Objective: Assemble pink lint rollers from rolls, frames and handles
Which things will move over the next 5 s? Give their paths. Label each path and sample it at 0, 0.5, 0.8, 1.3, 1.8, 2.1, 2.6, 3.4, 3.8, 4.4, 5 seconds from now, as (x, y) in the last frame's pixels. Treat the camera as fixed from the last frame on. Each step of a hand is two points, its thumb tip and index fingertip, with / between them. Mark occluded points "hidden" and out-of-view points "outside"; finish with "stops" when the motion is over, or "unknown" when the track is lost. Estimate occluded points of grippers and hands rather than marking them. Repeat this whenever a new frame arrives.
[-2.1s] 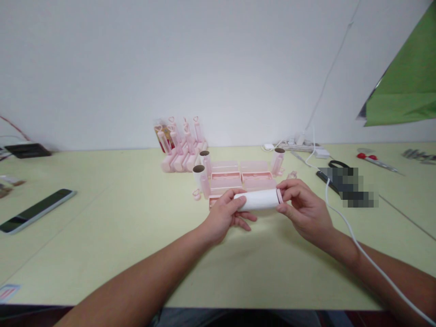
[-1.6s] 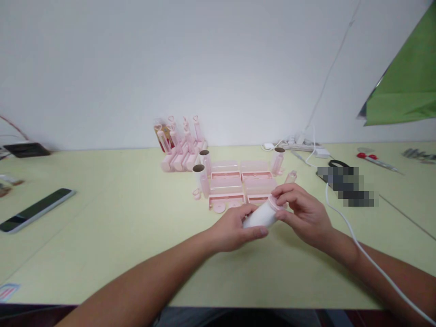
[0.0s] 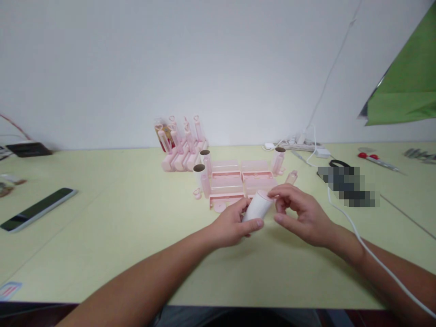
white lint roll: (257, 209) (259, 209) (259, 209) (235, 188) (238, 192) (241, 195) (251, 207) (260, 217) (261, 221) (258, 240) (258, 224)
pink roller frame: (251, 197) (251, 197) (251, 197) (265, 198) (267, 204) (277, 219) (266, 232) (272, 238) (273, 241) (274, 254) (267, 242)
left hand: (265, 224)/(261, 209) (265, 225)/(262, 209) (266, 226)/(261, 209) (242, 193)/(238, 192) (245, 196)/(241, 196) (247, 196)/(243, 199) (255, 204)/(253, 211) (267, 223)/(266, 203) (268, 231)/(270, 204) (260, 253)/(265, 219) (272, 246)/(268, 206)
right hand: (277, 214)/(274, 195) (282, 205)/(279, 183) (278, 217)/(270, 196) (287, 206)/(284, 208) (289, 204)/(293, 207) (291, 201)/(290, 200) (283, 213)/(279, 211) (275, 203)/(277, 203) (275, 202)/(274, 197) (271, 204)/(270, 211) (268, 204)/(269, 205)

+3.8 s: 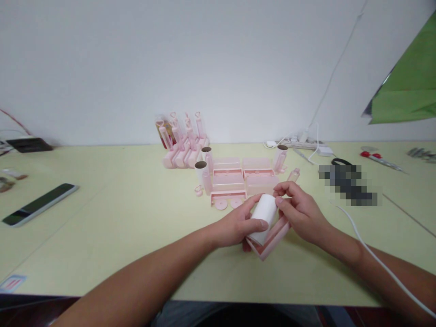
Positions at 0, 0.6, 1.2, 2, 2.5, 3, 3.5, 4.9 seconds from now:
white lint roll: (263, 218) (260, 237) (259, 222) (258, 221) (255, 224) (255, 224) (258, 229) (258, 230)
pink roller frame: (275, 238) (276, 252) (268, 240) (270, 232) (270, 218) (268, 219) (273, 222) (274, 223)
left hand: (270, 228)/(272, 201) (262, 250)/(266, 217) (274, 243)/(270, 204) (275, 238)/(270, 214) (270, 243)/(254, 220) (275, 245)/(250, 221) (277, 251)/(254, 224) (278, 252)/(255, 226)
right hand: (277, 200)/(275, 194) (273, 201)/(272, 208) (270, 202)/(271, 202) (264, 215)/(265, 223) (267, 233)/(267, 223) (263, 228)/(264, 226) (267, 236)/(271, 230) (267, 236)/(271, 228)

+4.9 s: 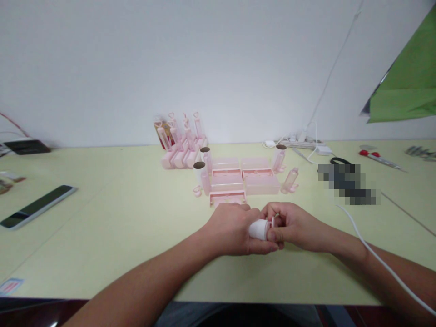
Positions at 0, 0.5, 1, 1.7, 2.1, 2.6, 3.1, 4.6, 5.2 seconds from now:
white lint roll: (257, 230) (255, 223) (252, 212) (252, 210) (253, 209) (253, 214) (250, 209) (244, 201) (246, 203)
round pink end cap: (267, 230) (264, 222) hidden hidden hidden hidden hidden hidden hidden
pink roller frame: (273, 223) (270, 217) (265, 208) (264, 208) (254, 223) (262, 223) (260, 217) (254, 208) (256, 212)
translucent pink handle: (290, 179) (290, 179) (290, 179) (290, 179) (290, 179) (290, 179) (289, 180) (273, 214) (270, 216)
left hand: (277, 252)/(254, 227) (275, 245)/(249, 221) (267, 224)/(258, 204) (265, 219)/(260, 203) (254, 203)/(256, 199) (264, 232)/(260, 204) (257, 221)/(259, 198) (254, 212)/(249, 192) (257, 215)/(251, 192)
right hand: (266, 236)/(270, 228) (263, 229)/(266, 223) (264, 223)/(257, 200) (265, 220)/(257, 203) (268, 206)/(261, 197) (267, 202)/(262, 201) (292, 173)/(300, 160) (267, 220)/(265, 220) (267, 222)/(265, 224)

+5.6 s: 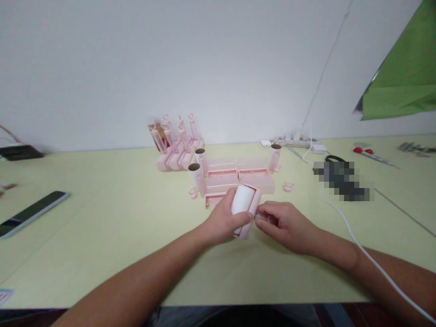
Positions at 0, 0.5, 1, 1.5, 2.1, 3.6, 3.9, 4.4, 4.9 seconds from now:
white lint roll: (241, 203) (251, 188) (249, 184) (256, 194) (257, 196) (260, 205) (261, 206) hidden hidden
pink roller frame: (251, 213) (261, 199) (245, 198) (251, 207) (252, 208) (254, 214) (255, 215) (258, 217) (261, 206)
translucent pink handle: (262, 217) (269, 205) (235, 227) (235, 233) (233, 236) hidden hidden (236, 239) (258, 181)
translucent pink roller cover: (259, 183) (259, 183) (259, 183) (259, 183) (264, 183) (264, 197) (260, 203) (261, 203) (253, 218)
left hand: (252, 217)/(247, 194) (248, 223)/(259, 204) (242, 197)/(252, 209) (247, 200)/(250, 223) (249, 202)/(249, 222) (254, 208)/(250, 228) (255, 209)/(251, 229) (253, 204)/(255, 232) (245, 202)/(240, 198)
right hand: (259, 223)/(264, 227) (265, 209)/(269, 211) (261, 229)/(260, 233) (284, 181)/(279, 176) (272, 195)/(265, 181) (275, 196)/(269, 183) (269, 204)/(262, 189) (266, 206)/(258, 192) (262, 199)/(254, 208)

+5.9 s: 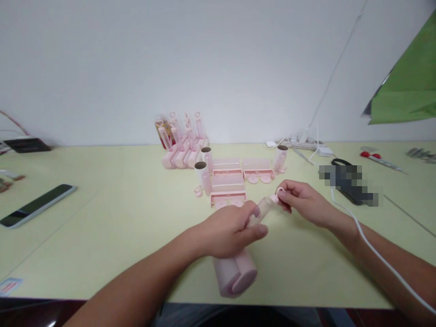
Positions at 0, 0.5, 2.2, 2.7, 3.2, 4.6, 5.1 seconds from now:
pink roller frame: (245, 267) (226, 265) (225, 282) (221, 282) (219, 272) (240, 136) (213, 136)
translucent pink handle: (261, 211) (256, 220) (264, 232) (263, 235) (249, 211) (240, 100) hidden
translucent pink roller cover: (227, 274) (210, 266) (207, 280) (204, 280) (202, 274) (247, 141) (217, 140)
pink heart-loop handle cap: (278, 194) (272, 212) (280, 227) (280, 231) (265, 200) (235, 82) (208, 109)
left hand: (267, 231)/(255, 226) (249, 233)/(249, 227) (270, 245)/(256, 236) (270, 250)/(255, 241) (261, 222)/(249, 226) (247, 122)/(240, 119) (217, 125)/(211, 125)
right hand: (277, 193)/(280, 202) (270, 216)/(266, 213) (286, 235)/(272, 220) (308, 178)/(323, 173) (299, 173)/(305, 169) (281, 184)/(276, 172) (274, 192)/(268, 180)

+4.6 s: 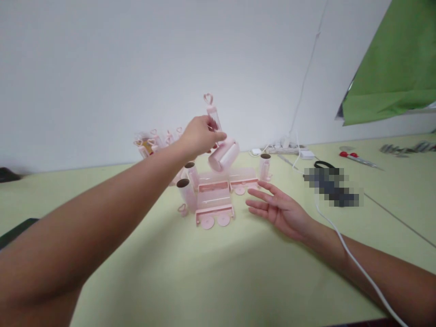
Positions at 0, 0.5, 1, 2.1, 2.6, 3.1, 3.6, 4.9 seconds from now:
pink roller frame: (221, 153) (198, 151) hidden (194, 160) stops
translucent pink handle: (215, 121) hidden hidden (192, 146) stops
translucent pink roller cover: (228, 157) (203, 155) hidden (196, 164) stops
pink heart-loop handle cap: (210, 103) (191, 126) hidden (190, 133) stops
white lint roll: (187, 194) (187, 194) (187, 194) (187, 194) (187, 194) (186, 193) (169, 178) (244, 213)
left hand: (226, 139)/(220, 136) (201, 140)/(196, 141) unknown
right hand: (265, 199)/(261, 185) (259, 207)/(254, 194) (256, 214)/(250, 203) (252, 219)/(248, 213) (251, 224)/(247, 217) (251, 225)/(246, 219) (251, 224)/(246, 218) (257, 211)/(251, 208)

